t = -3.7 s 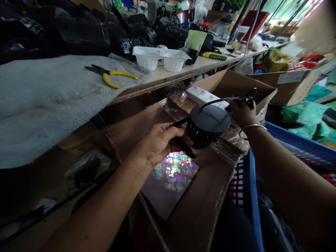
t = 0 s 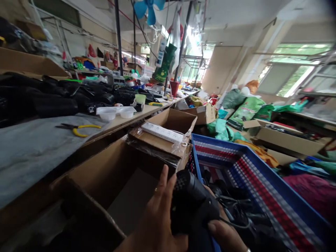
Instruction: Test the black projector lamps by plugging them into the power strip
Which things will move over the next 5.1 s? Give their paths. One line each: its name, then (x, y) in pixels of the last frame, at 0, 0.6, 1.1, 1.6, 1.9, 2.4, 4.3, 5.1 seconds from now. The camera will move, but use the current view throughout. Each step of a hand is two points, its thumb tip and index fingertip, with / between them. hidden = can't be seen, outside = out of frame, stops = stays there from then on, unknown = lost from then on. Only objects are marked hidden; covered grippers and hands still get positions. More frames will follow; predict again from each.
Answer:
black projector lamp: (195, 203) (207, 233) outside hidden hidden hidden hidden hidden
black projector lamp: hidden hidden hidden hidden hidden (265, 237) (189, 166) (201, 172)
left hand: (181, 223)/(175, 176) outside/(196, 207) outside (210, 242)/(202, 222) (206, 238)/(200, 220) (222, 218)/(209, 201) (192, 172)/(182, 163) (189, 174)/(179, 166)
right hand: (212, 227)/(198, 191) outside/(204, 209) unknown

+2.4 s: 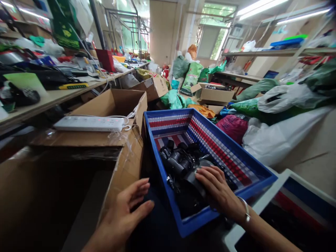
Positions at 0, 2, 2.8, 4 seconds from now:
black projector lamp: (196, 182) (118, 156) (108, 167) (65, 153)
left hand: (153, 197)/(150, 180) (94, 173)/(88, 164) (80, 182)/(82, 172) (18, 175)/(19, 172)
right hand: (202, 192)/(194, 177) (174, 176)/(174, 176) unknown

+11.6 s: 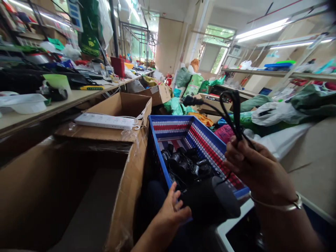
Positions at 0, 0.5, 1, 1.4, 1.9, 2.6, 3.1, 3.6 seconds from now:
black projector lamp: (210, 202) (176, 199) (152, 182) (116, 170) (85, 152) (95, 147) (98, 145) (97, 145)
left hand: (187, 204)/(176, 184) (167, 197)/(165, 188) unknown
right hand: (235, 145)/(232, 147) (194, 140)/(189, 143) (182, 121)/(177, 113) (147, 111)/(158, 110) (116, 114)/(118, 115) (114, 117)/(116, 116) stops

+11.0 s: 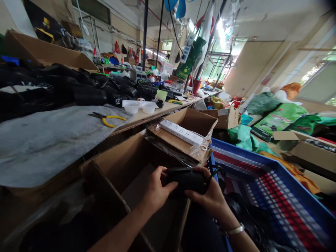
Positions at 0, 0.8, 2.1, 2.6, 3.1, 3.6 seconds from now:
black projector lamp: (186, 181) (182, 179) (168, 147) (166, 145) (168, 146) (169, 146)
left hand: (177, 182)/(171, 173) (172, 176)/(166, 172) (156, 151)/(153, 150) stops
right hand: (189, 190)/(195, 170) (199, 181)/(201, 183) (185, 129)/(188, 129) stops

